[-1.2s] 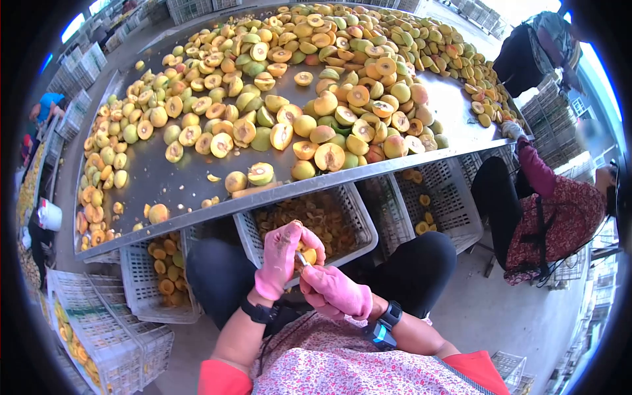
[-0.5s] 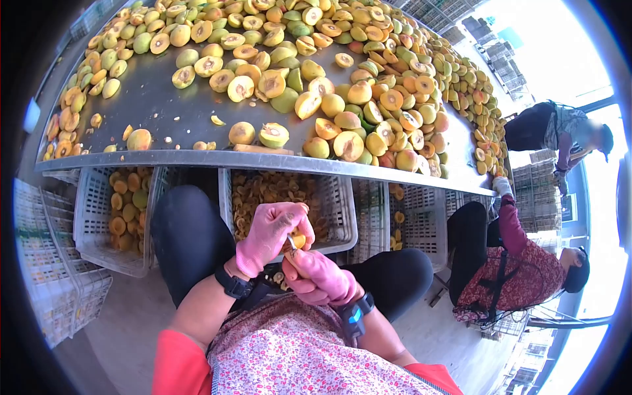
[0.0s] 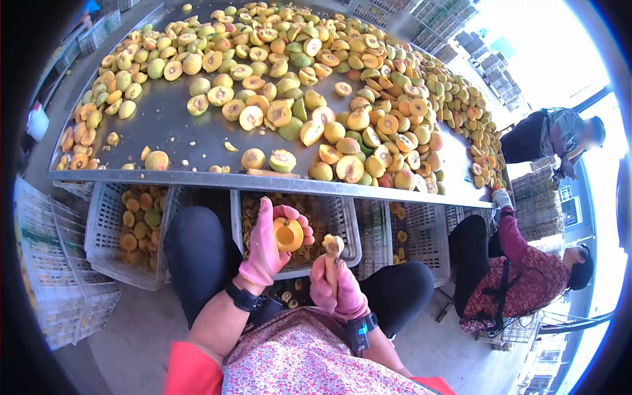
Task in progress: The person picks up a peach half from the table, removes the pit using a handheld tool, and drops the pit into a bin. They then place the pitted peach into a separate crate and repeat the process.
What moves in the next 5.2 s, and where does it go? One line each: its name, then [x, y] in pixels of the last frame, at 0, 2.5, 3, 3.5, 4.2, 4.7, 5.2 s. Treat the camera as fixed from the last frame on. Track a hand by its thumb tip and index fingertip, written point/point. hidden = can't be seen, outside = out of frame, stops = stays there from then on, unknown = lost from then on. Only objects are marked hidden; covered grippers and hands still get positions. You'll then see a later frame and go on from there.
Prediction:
metal loop pitting tool: [332, 259] hidden hidden [358, 207] [349, 220] [342, 217] [334, 213]
yellow peach half: hidden hidden hidden [381, 195] [337, 207] [322, 174] [337, 175]

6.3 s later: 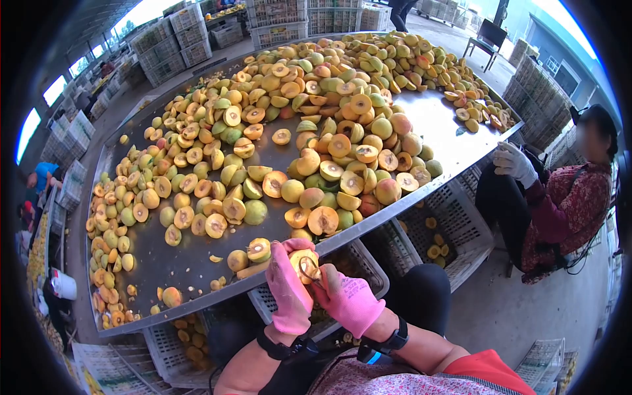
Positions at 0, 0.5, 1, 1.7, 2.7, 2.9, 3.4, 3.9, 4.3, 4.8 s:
metal loop pitting tool: [317, 274] [316, 285] [316, 290] [308, 312] hidden hidden [331, 313] [318, 280] [316, 281] [318, 291]
yellow peach half: [323, 221] [323, 221] [323, 221] [323, 221] [323, 221] [323, 222] [286, 213] [294, 267] [303, 271] [310, 280]
left hand: [273, 244]/[302, 246] [268, 240]/[312, 258] [278, 237]/[317, 261] [276, 237]/[313, 256] [318, 225]/[313, 207] [319, 232]/[310, 211] [280, 203]/[287, 200] [264, 244]/[294, 242] [268, 252]/[304, 249] [270, 257]/[309, 260]
right hand: [312, 286]/[324, 279] [311, 302]/[322, 290] [309, 304]/[315, 292] [308, 331]/[304, 325] [343, 324]/[341, 319] [352, 333]/[349, 330] [333, 324]/[337, 316] [314, 297]/[320, 278] [311, 292]/[321, 281] [315, 305]/[327, 296]

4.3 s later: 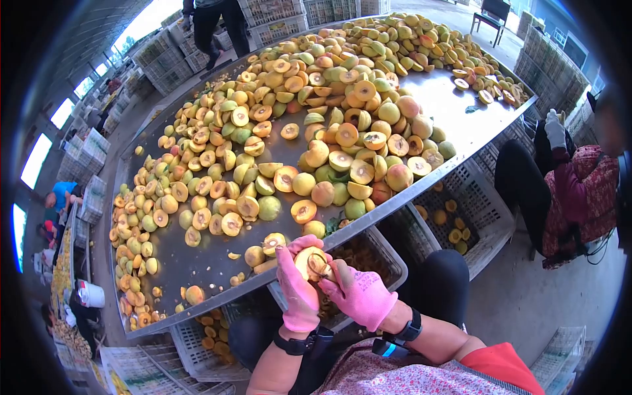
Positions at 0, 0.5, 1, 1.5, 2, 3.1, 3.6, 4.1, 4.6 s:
metal loop pitting tool: [327, 273] [329, 283] [331, 291] [328, 297] [343, 308] [339, 294] [334, 288] [334, 296] [339, 287]
yellow peach half: [312, 264] [318, 273] [324, 274] [317, 283] [303, 282] hidden hidden hidden hidden
yellow peach half: [247, 206] [247, 206] [247, 206] [247, 206] [247, 206] [247, 206] [251, 204] [272, 258] [327, 279]
left hand: [277, 247]/[313, 242] [278, 252]/[318, 253] [286, 247]/[333, 265] [279, 251]/[327, 276] [265, 254]/[305, 258] [187, 318]/[184, 314] [254, 209]/[246, 192] [262, 249]/[271, 242] [302, 273]/[323, 259]
right hand: [322, 284]/[333, 273] [326, 297]/[339, 288] [327, 301]/[332, 299] [328, 302]/[333, 317] [345, 327]/[338, 328] [340, 307]/[343, 299] [335, 302]/[345, 292] [332, 311]/[337, 298] [336, 299]/[347, 290]

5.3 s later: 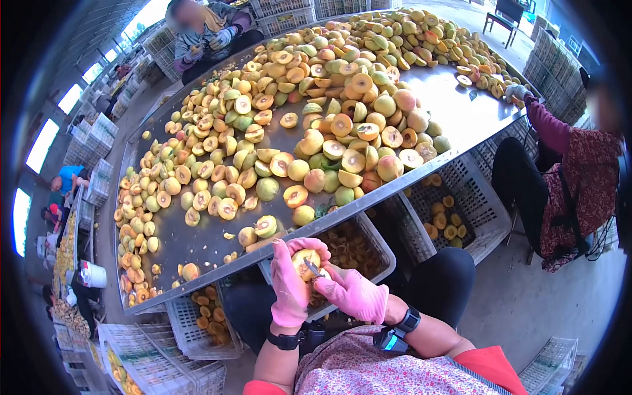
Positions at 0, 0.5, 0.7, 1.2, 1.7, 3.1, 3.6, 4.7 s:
metal loop pitting tool: [319, 273] [313, 285] [310, 287] [322, 280] [334, 272] hidden [307, 286] [313, 263]
yellow peach half: [306, 264] [303, 270] [304, 274] [303, 270] hidden [300, 269] [179, 319] hidden
left hand: [273, 244]/[312, 248] [269, 243]/[314, 260] [275, 244]/[320, 274] [309, 261]/[302, 242] [272, 284]/[295, 270] [286, 262]/[298, 262] [172, 315]/[188, 313] [268, 161]/[264, 145]
right hand: [316, 283]/[320, 284] [308, 292]/[316, 293] [305, 298]/[309, 304] [317, 302]/[319, 316] [319, 294]/[323, 280] [288, 282]/[289, 274] [297, 304]/[298, 295] [305, 276]/[306, 272]

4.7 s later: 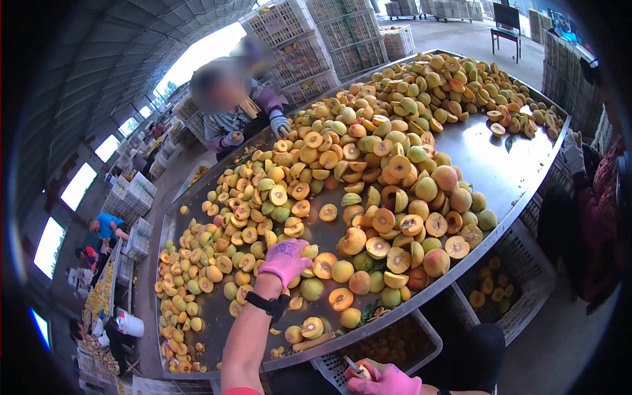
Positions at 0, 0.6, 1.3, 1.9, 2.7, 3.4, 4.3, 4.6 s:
metal loop pitting tool: [358, 370] [416, 348] [387, 344] [377, 350] [373, 362] [369, 366] stops
greenish-yellow peach half: [307, 252] [387, 343] [347, 332] [365, 344] [366, 352] [363, 359] stops
left hand: [310, 263]/[304, 244] [378, 358]/[381, 327] [325, 319]/[353, 311] [349, 332]/[368, 325] [349, 338]/[372, 337] [374, 351]/[376, 345] [343, 346]/[368, 345] [352, 342]/[371, 346]
right hand: [350, 382]/[351, 377] [382, 364]/[394, 333] [377, 359]/[382, 340] [369, 362]/[381, 353] [365, 374]/[374, 364] [365, 378]/[373, 369] stops

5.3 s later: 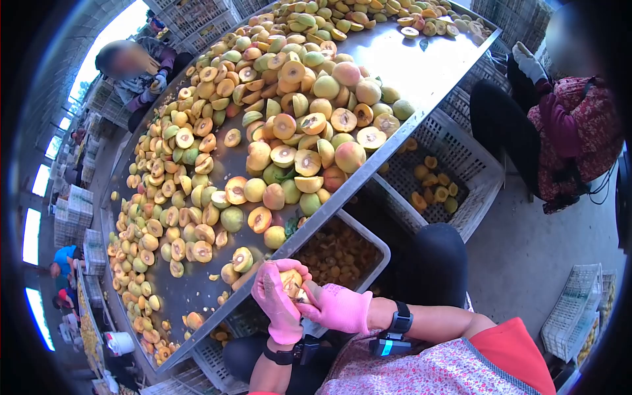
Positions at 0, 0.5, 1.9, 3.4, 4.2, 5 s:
metal loop pitting tool: [300, 295] [298, 292] [301, 309] [309, 332] [331, 297] [304, 325]
greenish-yellow peach half: [290, 283] [288, 283] [292, 303] [259, 312] [298, 325] [287, 351]
left hand: [270, 264]/[293, 269] [276, 263]/[291, 268] [274, 283]/[301, 290] [214, 296]/[251, 287] [243, 334]/[292, 287] [262, 345]/[275, 323]
right hand: [296, 308]/[307, 298] [295, 305]/[305, 292] [298, 321]/[314, 329] [310, 347]/[319, 350] [315, 314]/[310, 294] [296, 339]/[300, 332]

